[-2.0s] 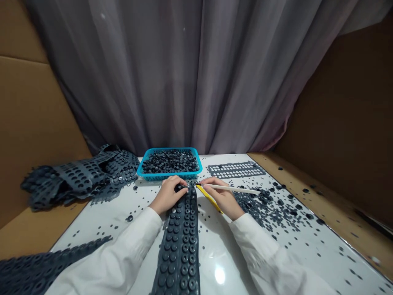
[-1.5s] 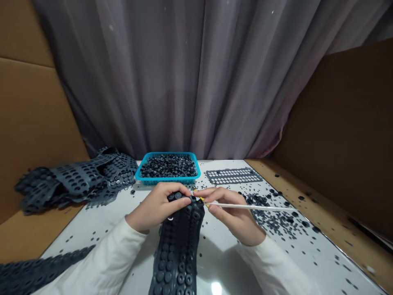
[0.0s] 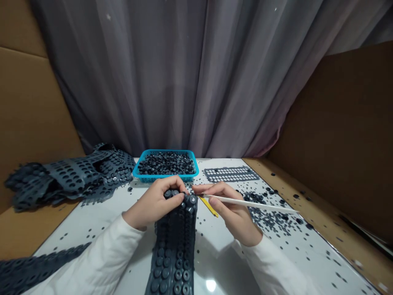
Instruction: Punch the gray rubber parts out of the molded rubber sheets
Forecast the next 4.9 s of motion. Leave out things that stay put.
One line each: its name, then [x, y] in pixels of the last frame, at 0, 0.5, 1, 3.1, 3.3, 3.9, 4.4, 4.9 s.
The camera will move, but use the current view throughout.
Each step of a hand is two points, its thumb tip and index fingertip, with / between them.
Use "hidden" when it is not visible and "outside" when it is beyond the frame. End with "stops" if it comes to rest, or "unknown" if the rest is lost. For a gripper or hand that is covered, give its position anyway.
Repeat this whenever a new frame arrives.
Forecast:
gray molded rubber sheet: [175, 248] [175, 247] [174, 242] [175, 236] stops
thin white stick tool: [249, 204] [249, 206] [243, 206] [220, 281] [227, 241] [221, 251] [218, 254] [220, 260]
left hand: [184, 194]/[185, 196] [184, 190]/[185, 189] [182, 185]/[180, 183] outside [171, 259]/[175, 252] [178, 252]/[180, 250] [178, 249]/[180, 251] [178, 248]/[179, 253]
right hand: [210, 197]/[206, 197] [209, 199]/[205, 199] [206, 197]/[202, 198] [186, 268]/[182, 266] [194, 234]/[192, 237] [192, 254]/[189, 254] [190, 255]/[186, 255] [190, 257]/[185, 256]

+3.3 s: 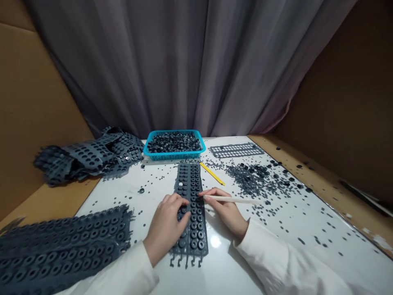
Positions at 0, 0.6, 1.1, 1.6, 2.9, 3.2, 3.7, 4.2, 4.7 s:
thin white stick tool: [235, 200] [230, 208] [228, 210] [230, 214] [241, 223] [225, 278] [226, 278] [222, 280] [229, 252]
left hand: [187, 215]/[190, 211] [192, 212]/[194, 210] [193, 210]/[194, 211] [193, 209]/[193, 212] [179, 233]/[183, 227] [177, 246]/[177, 240] [174, 245]/[178, 214] [174, 247]/[172, 204] [176, 247]/[175, 206]
right hand: [206, 197]/[205, 199] [205, 211]/[202, 211] [204, 212]/[200, 212] [204, 213]/[199, 213] [207, 215]/[204, 214] [193, 255]/[195, 259] [189, 254]/[189, 255] [188, 254]/[187, 254] [191, 246]/[190, 243]

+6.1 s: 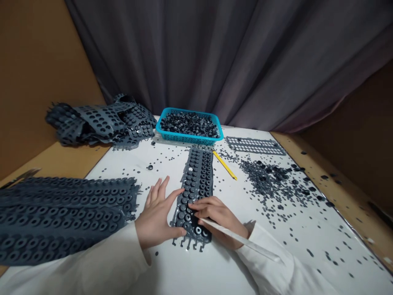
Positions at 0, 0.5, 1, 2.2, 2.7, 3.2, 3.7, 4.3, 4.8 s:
thin white stick tool: [238, 238] [227, 243] [233, 226] [227, 233] [230, 221] [232, 213] [228, 228] [229, 210] [230, 204]
right hand: [199, 220]/[197, 218] [196, 219]/[194, 218] [211, 197]/[205, 194] [198, 212]/[195, 210] [207, 190]/[203, 188] [199, 205]/[197, 203] [202, 194]/[198, 193] [199, 199]/[196, 197] [207, 186]/[203, 186]

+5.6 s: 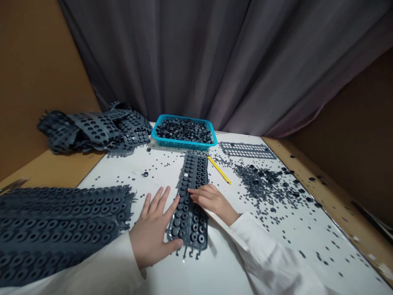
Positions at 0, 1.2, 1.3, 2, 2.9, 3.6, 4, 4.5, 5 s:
thin white stick tool: [220, 223] [222, 208] [217, 211] [243, 185] [216, 201] [221, 193] [218, 198] [248, 156] [219, 183]
right hand: [195, 202]/[191, 201] [195, 197]/[192, 195] [194, 197]/[191, 195] [213, 173]/[211, 172] [196, 188]/[192, 187] [198, 185]/[194, 184] [201, 177]/[197, 176] [225, 161]/[226, 165] [198, 178]/[195, 178]

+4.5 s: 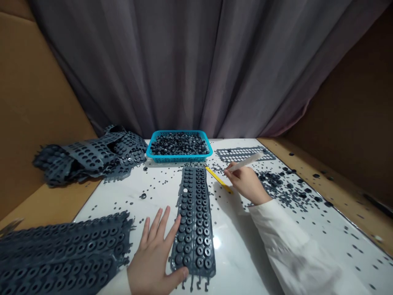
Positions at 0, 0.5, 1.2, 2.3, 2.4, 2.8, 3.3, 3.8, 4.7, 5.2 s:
thin white stick tool: [244, 163] [219, 196] [225, 186] [221, 186] [218, 183] [216, 186] [218, 181] [215, 181] [215, 175] [212, 179]
right hand: [222, 171]/[224, 175] [197, 194]/[195, 194] [213, 175]/[211, 175] [202, 175]/[199, 175] [201, 177]/[198, 177] [196, 184]/[194, 184] [199, 176]/[197, 176] [196, 179]/[195, 180] [199, 171]/[197, 171] [195, 174]/[192, 173]

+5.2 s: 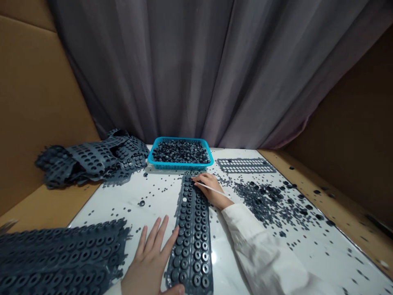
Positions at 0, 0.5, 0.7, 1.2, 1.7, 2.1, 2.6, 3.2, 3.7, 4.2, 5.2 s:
thin white stick tool: [212, 189] [213, 183] [212, 186] [217, 184] [245, 172] [231, 192] [230, 190] [222, 188] [221, 192] [218, 196] [217, 197]
left hand: [183, 280]/[179, 228] [185, 281]/[180, 228] [184, 280]/[180, 228] [182, 281]/[180, 228] [179, 279]/[178, 228] [180, 280]/[178, 227] [184, 218]/[188, 207] [191, 190]/[191, 188] stops
right hand: [196, 183]/[192, 181] [197, 180]/[195, 180] [196, 181]/[193, 180] [205, 174]/[203, 174] [220, 168]/[218, 170] [204, 188]/[202, 189] [206, 182]/[204, 183] [201, 187]/[197, 187] [199, 191]/[196, 191] stops

